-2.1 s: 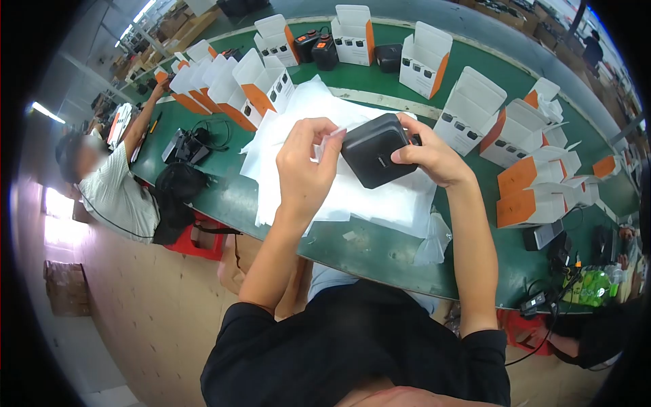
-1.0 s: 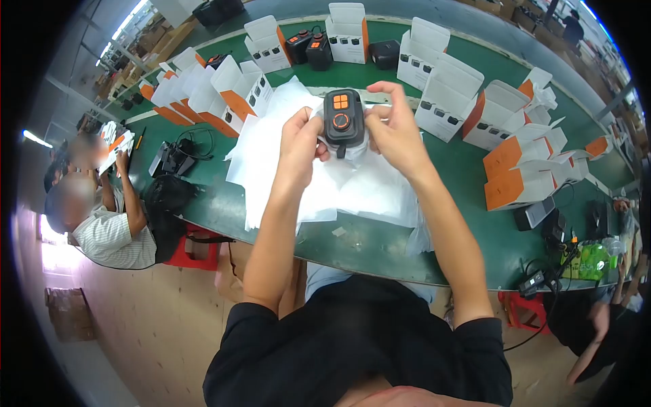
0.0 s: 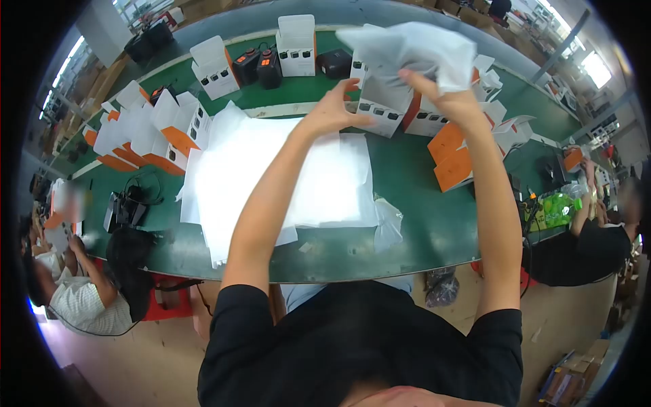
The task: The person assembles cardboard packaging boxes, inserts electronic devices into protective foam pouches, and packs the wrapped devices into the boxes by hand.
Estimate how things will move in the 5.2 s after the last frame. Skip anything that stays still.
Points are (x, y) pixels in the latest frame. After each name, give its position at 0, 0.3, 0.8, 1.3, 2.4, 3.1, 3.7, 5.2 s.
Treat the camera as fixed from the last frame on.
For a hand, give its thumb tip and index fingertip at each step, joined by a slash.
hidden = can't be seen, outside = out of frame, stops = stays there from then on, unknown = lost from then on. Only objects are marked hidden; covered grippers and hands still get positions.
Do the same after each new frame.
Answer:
white foam pouch: (417, 53) (393, 77) (373, 84) (363, 103) hidden hidden hidden hidden
white and orange cardboard box: (384, 104) (377, 110) (370, 108) (361, 92) (445, 40) stops
white and orange cardboard box: (362, 59) (362, 59) (362, 59) (362, 59) (441, 9) (430, 80) (435, 77) (435, 77)
black speaker with orange buttons: (335, 63) (335, 63) (335, 63) (335, 63) (387, 58) (274, 92) (351, 94) (328, 136)
white foam pouch: hidden hidden hidden hidden hidden hidden (294, 146) (284, 126)
left hand: (371, 122)/(355, 82) (375, 122)/(361, 94) (371, 124)/(353, 96) (361, 121)/(345, 97) (379, 74)/(375, 51) (287, 106)/(261, 74) (289, 137)/(268, 141) (274, 147)/(269, 139)
right hand: (403, 77)/(410, 53) (407, 93)/(402, 62) (385, 95)/(372, 65) (367, 115)/(362, 90) outside (444, 100)/(442, 91) (348, 79)/(363, 52) (315, 134)/(317, 111)

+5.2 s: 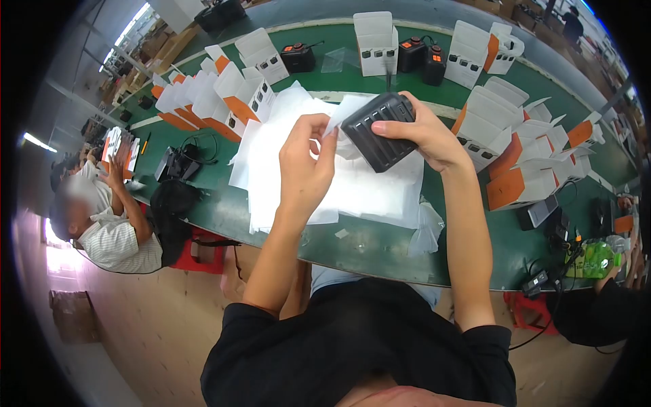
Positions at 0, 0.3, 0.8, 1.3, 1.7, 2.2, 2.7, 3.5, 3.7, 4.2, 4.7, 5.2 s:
black speaker with orange buttons: (381, 131) (373, 125) (374, 120) (379, 97) (383, 112) (373, 97) (402, 100) (387, 111) (385, 100) (429, 94) (387, 110) (337, 150)
white foam pouch: (346, 114) (342, 117) (349, 112) (342, 114) (348, 86) (356, 136) (359, 86) (355, 103) (351, 101) (371, 109) (338, 88) (377, 151)
left hand: (332, 132)/(330, 124) (338, 147)/(335, 140) (349, 148)/(341, 143) (340, 122)/(337, 125) (340, 96)/(334, 101) (356, 129)/(349, 136) (349, 94)/(340, 101) (354, 117)/(343, 136) (351, 126)/(340, 139) (350, 112)/(342, 138) (334, 113)/(338, 127) (304, 127)/(342, 127)
right hand: (374, 127)/(382, 106) (352, 123)/(389, 101) (357, 114)/(401, 100) (374, 85)/(399, 81) (377, 99)/(389, 88) (365, 84)/(385, 74) (400, 87)/(404, 78) (368, 103)/(395, 85) (368, 89)/(400, 76) (433, 74)/(425, 72) (381, 102)/(388, 77) (498, 4)/(506, 9)

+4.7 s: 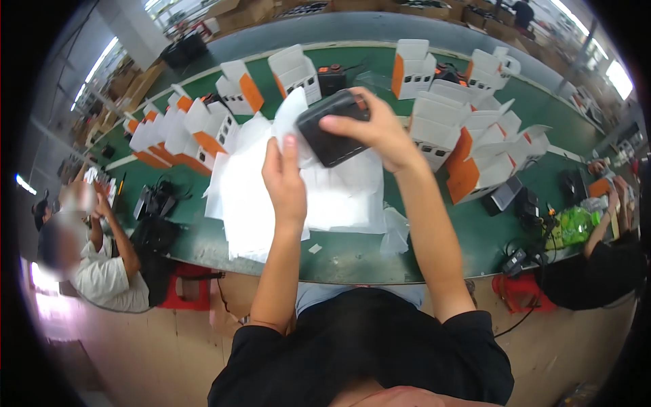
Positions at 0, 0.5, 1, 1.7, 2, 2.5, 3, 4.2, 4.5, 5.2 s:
black speaker with orange buttons: (334, 127) (299, 176) (296, 191) (281, 172) (300, 163) (347, 194) (370, 161) (390, 124) (380, 119) (424, 66)
white foam pouch: (291, 114) (336, 167) (342, 177) (324, 167) (348, 166) (386, 194) (398, 154) (332, 112) (343, 92) (319, 100)
black speaker with orange buttons: (451, 74) (451, 74) (462, 93) (513, 47) (447, 237) (481, 224) (480, 217) (489, 186) stops
left hand: (290, 137)/(296, 149) (268, 153)/(302, 149) (267, 162)/(296, 166) (256, 138)/(288, 143) (279, 127)/(311, 137) (328, 153)/(346, 164) (339, 124)/(361, 141) (318, 91)/(317, 100) (327, 95)/(329, 105) (295, 81)/(293, 90)
right hand: (328, 121)/(334, 98) (435, 11)/(444, 13) (438, 67)/(464, 75) (521, 3)/(516, 18) (462, 218)/(466, 212) (491, 217)/(508, 215) (503, 210)/(510, 215) (397, 132)/(366, 111) (424, 144)/(362, 106) (430, 71)/(414, 48)

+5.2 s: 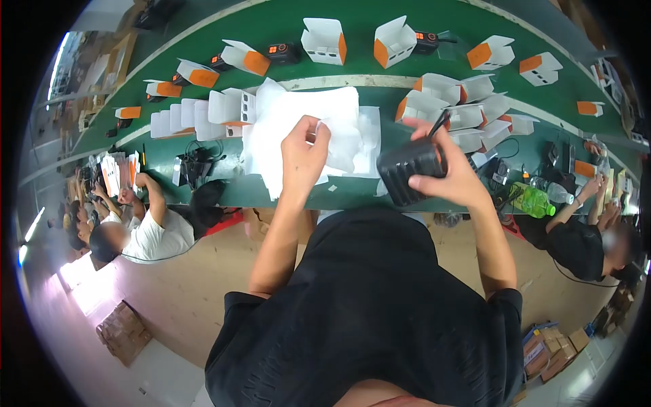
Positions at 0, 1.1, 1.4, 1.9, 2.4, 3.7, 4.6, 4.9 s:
black speaker with orange buttons: (412, 171) (387, 140) (394, 132) (385, 120) hidden hidden hidden (461, 41)
white foam pouch: (344, 142) (362, 125) (369, 123) (369, 115) (385, 127) (492, 22) (458, 42) (460, 45)
white and orange cardboard box: (395, 43) (395, 43) (395, 43) (395, 43) (395, 43) (453, 54) (453, 50) (461, 41)
left hand: (325, 126)/(323, 127) (349, 129)/(344, 135) (363, 150)/(360, 146) (376, 146)/(367, 146) (408, 151)/(403, 144) (440, 44)/(433, 28) (443, 40)/(438, 37) (441, 35)/(437, 34)
right hand: (413, 181)/(415, 139) (382, 146)/(394, 117) (379, 133)/(400, 110) (388, 114)/(404, 106) (407, 160)/(405, 126) (480, 36)/(490, 23) (463, 56)/(458, 44) (470, 55)/(459, 38)

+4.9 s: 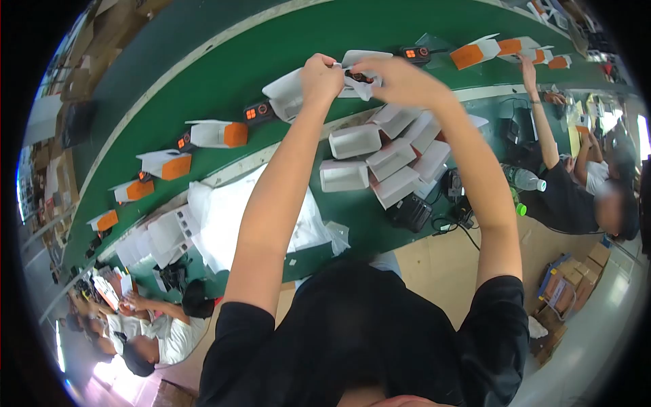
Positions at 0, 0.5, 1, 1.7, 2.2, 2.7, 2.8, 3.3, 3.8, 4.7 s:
black speaker with orange buttons: (359, 77) (373, 49) hidden hidden hidden hidden hidden hidden hidden hidden
white foam pouch: (358, 85) (385, 67) (385, 67) (385, 67) (385, 67) (385, 67) (385, 67) hidden hidden hidden
white and orange cardboard box: (360, 75) (383, 65) stops
black speaker with orange buttons: (414, 55) (429, 46) (389, 159) (285, 259) (288, 259) (314, 267) (301, 272) (327, 242) (304, 282) (297, 256)
white foam pouch: hidden hidden (263, 218) (268, 229) (271, 266) (272, 261) (278, 261) (279, 255) (275, 258) (272, 253)
left hand: (338, 66)/(334, 64) (353, 52)/(350, 40) (256, 224)/(239, 230) (261, 240)/(260, 239) (261, 258)/(264, 249) (268, 262)/(259, 264) (281, 265)/(272, 265) (266, 259)/(262, 262) (268, 268)/(262, 268) (276, 277)/(270, 277)
right hand: (377, 86)/(357, 69) (441, 58)/(439, 33) (409, 184)/(418, 135) (296, 266)/(286, 240) (304, 266)/(288, 238) (335, 275)/(301, 240) (322, 277)/(289, 245) (342, 251)/(327, 213) (321, 296)/(301, 259) (293, 269)/(304, 235)

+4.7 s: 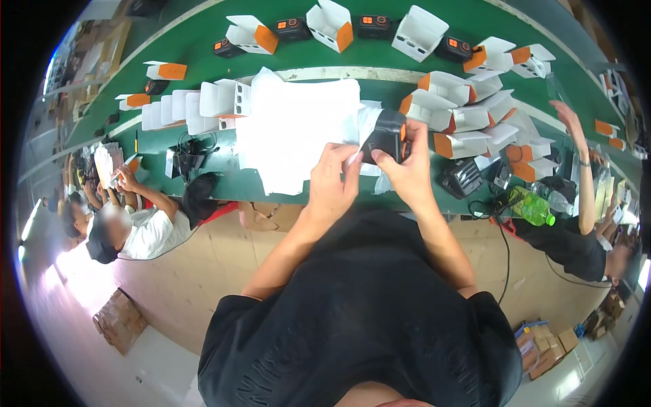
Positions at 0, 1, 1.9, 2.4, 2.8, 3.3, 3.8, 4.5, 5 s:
black speaker with orange buttons: (386, 137) (361, 132) hidden hidden hidden hidden hidden hidden hidden
white foam pouch: (359, 126) (346, 131) (536, 106) (545, 69) (533, 74) (530, 74) (546, 84) stops
white and orange cardboard box: (489, 56) (489, 56) (489, 56) (512, 81) (515, 80) (528, 80) (543, 82) stops
black speaker with orange buttons: (456, 49) (456, 49) (456, 49) (500, 60) (513, 65) (520, 68) (566, 54) (306, 142) (382, 162)
left hand: (350, 154)/(349, 146) (345, 152)/(350, 133) (534, 69)/(527, 72) (519, 63)/(511, 58) (522, 64)/(514, 62) (501, 67)/(505, 54) (537, 55)/(545, 41) (309, 155)/(294, 129) (382, 184)/(382, 138)
right hand: (373, 152)/(398, 124) (373, 126)/(371, 136) (531, 127)/(539, 98) (544, 83)/(553, 68) (535, 92)/(539, 74) (529, 94)/(528, 78) (554, 77)/(556, 68) (417, 170)/(406, 161) (385, 192)/(380, 117)

